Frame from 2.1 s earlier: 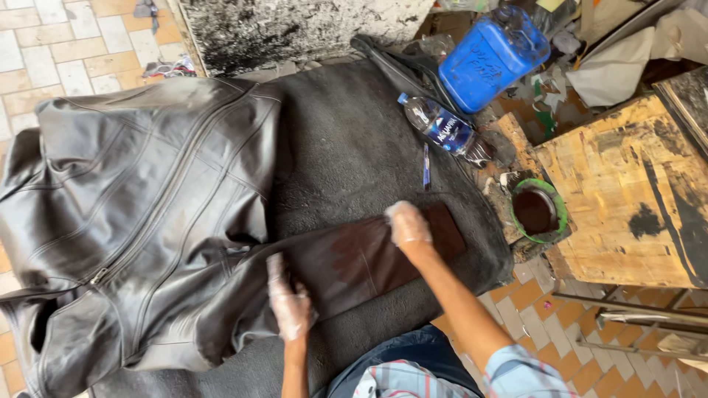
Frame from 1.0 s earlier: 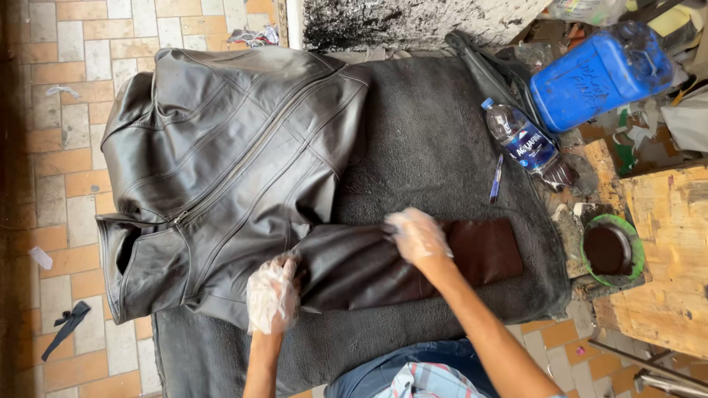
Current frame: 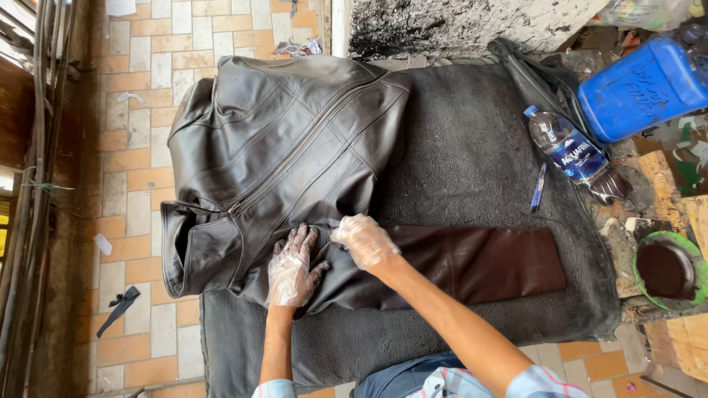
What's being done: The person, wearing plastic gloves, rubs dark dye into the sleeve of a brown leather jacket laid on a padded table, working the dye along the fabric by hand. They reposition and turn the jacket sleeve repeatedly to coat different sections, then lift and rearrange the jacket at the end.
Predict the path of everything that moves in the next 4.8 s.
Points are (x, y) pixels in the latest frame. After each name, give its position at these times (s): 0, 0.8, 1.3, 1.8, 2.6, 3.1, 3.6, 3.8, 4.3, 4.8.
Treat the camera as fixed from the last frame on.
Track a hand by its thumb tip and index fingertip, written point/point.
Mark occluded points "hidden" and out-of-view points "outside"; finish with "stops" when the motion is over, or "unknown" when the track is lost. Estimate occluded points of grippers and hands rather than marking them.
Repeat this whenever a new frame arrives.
brown leather jacket: (304, 182) (314, 180) (315, 178) (314, 169) (292, 179) (283, 174) (281, 173) (282, 168) (283, 165) (289, 166)
small dark dye sponge: (335, 226) (358, 226) hidden hidden (314, 252) (295, 268) (371, 248) (392, 254) (278, 240) (282, 248)
left hand: (327, 264)/(312, 229) (298, 294)/(286, 272) (288, 290)/(288, 267) (290, 288)/(283, 264) (280, 280)/(274, 262) (275, 279)/(267, 258) (280, 285)/(274, 259) (272, 288)/(278, 259) (270, 241)/(271, 228) (269, 231)/(263, 229)
right hand: (355, 235)/(347, 238) (378, 233)/(367, 231) (346, 243)/(335, 240) (330, 248)/(320, 252) (314, 255)/(305, 257) (307, 261)/(295, 266) (377, 256)/(367, 239) (395, 261)/(386, 243) (288, 250)/(277, 231) (298, 252)/(293, 251)

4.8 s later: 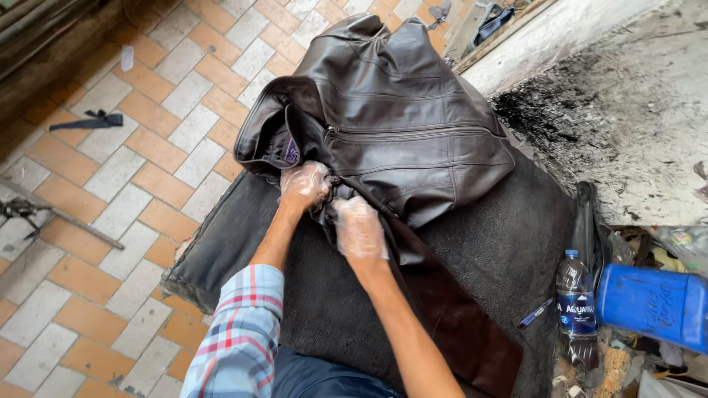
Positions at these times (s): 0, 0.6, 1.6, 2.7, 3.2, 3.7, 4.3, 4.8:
brown leather jacket: (389, 149) (391, 150) (377, 178) hidden hidden (385, 167) stops
small dark dye sponge: (336, 207) hidden (485, 397) outside outside outside (372, 249) (339, 235)
left hand: (330, 183)/(323, 177) (329, 181)/(322, 178) (317, 217)/(323, 200) unknown
right hand: (345, 221)/(342, 216) (333, 271)/(330, 266) outside outside outside outside (379, 263)/(377, 254) (347, 252)/(342, 237)

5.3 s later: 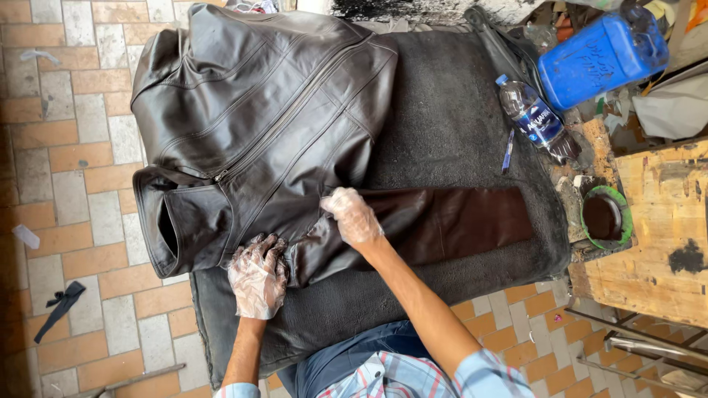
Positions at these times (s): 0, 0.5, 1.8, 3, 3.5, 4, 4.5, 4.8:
small dark dye sponge: (327, 207) hidden hidden (445, 247) (448, 251) (452, 249) (440, 255) hidden
left hand: (281, 266)/(280, 244) (275, 270)/(278, 245) (275, 234)/(264, 234) (272, 235)/(269, 230) stops
right hand: (346, 203)/(334, 203) (322, 242)/(308, 240) (443, 217)/(433, 218) (448, 243)/(439, 242) (452, 250)/(442, 250) (457, 245)/(443, 240) (451, 255)/(434, 249) (397, 245)/(390, 243)

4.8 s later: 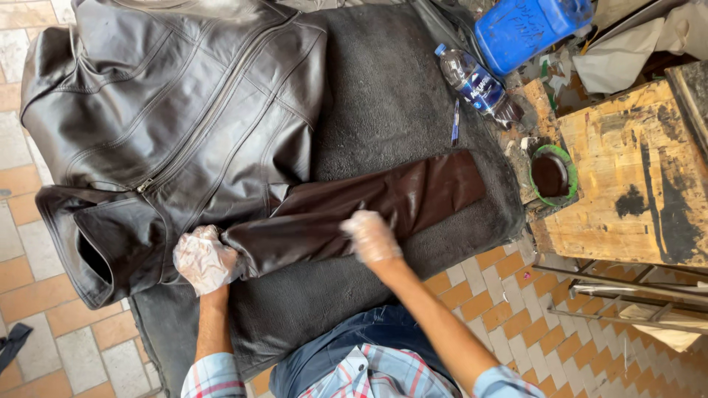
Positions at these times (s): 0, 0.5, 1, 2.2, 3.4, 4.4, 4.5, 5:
left hand: (223, 236)/(217, 236) (221, 237)/(218, 235) (223, 237)/(220, 234) (222, 245)/(220, 236) (221, 274)/(228, 237) (225, 272)/(218, 225) (224, 269)/(217, 224) (224, 262)/(208, 218)
right hand: (351, 231)/(344, 230) (318, 234)/(307, 234) (288, 246)/(282, 245) (266, 254)/(252, 255) (275, 247)/(267, 249) (296, 247)/(282, 249) (318, 229)/(309, 229) (305, 253)/(295, 233)

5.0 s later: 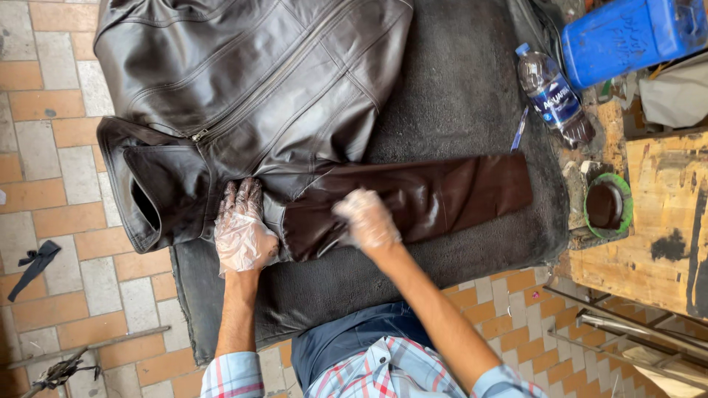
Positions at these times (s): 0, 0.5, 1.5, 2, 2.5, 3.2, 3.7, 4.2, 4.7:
left hand: (263, 229)/(255, 182) (262, 223)/(249, 181) (253, 232)/(266, 206) (249, 230)/(261, 209) (241, 250)/(244, 205) (250, 262)/(253, 233) (239, 204)/(241, 184) (248, 207)/(251, 196) (248, 201)/(248, 188)
right hand: (344, 236)/(338, 215) (367, 213)/(357, 212) (318, 192)/(303, 190) (433, 184)/(419, 177) (523, 181)/(515, 170) (514, 167)/(505, 157) (407, 206)/(396, 202) (328, 225)/(320, 223) (303, 225)/(293, 221)

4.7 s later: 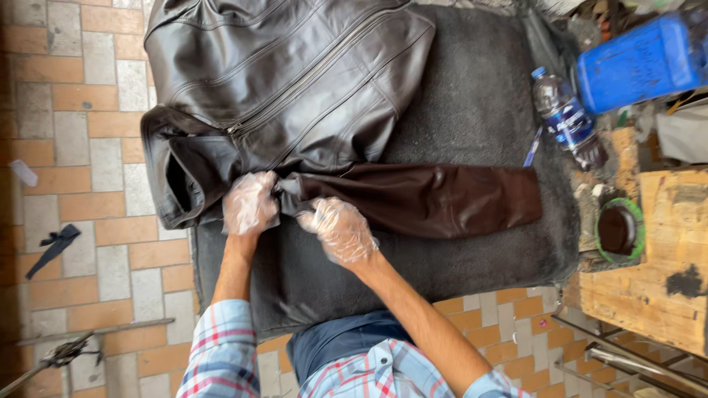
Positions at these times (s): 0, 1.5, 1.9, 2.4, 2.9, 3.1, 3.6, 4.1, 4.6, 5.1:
brown leather jacket: (310, 111) (310, 112) (309, 114) (307, 116) (300, 114) (299, 113) (303, 104) (293, 110) (297, 108) (301, 108)
small dark dye sponge: hidden (400, 212) (445, 220) (461, 215) (475, 211) (517, 213) (520, 224) (507, 186) (536, 209) (526, 217)
left hand: (270, 197)/(271, 185) (268, 182)/(271, 172) (269, 185)/(267, 169) (273, 183)/(270, 174) (263, 168)/(256, 176) (261, 168)/(253, 174) (252, 167)/(243, 170) (246, 166)/(239, 168) (247, 170)/(243, 171) (250, 172)/(246, 172)
right hand: (321, 222)/(312, 217) (402, 221)/(393, 214) (454, 222)/(442, 211) (526, 236)/(524, 226) (476, 213)/(478, 214) (519, 219)/(516, 209) (516, 239)/(520, 222) (513, 192)/(514, 177) (529, 223)/(536, 207) (533, 221)/(529, 208)

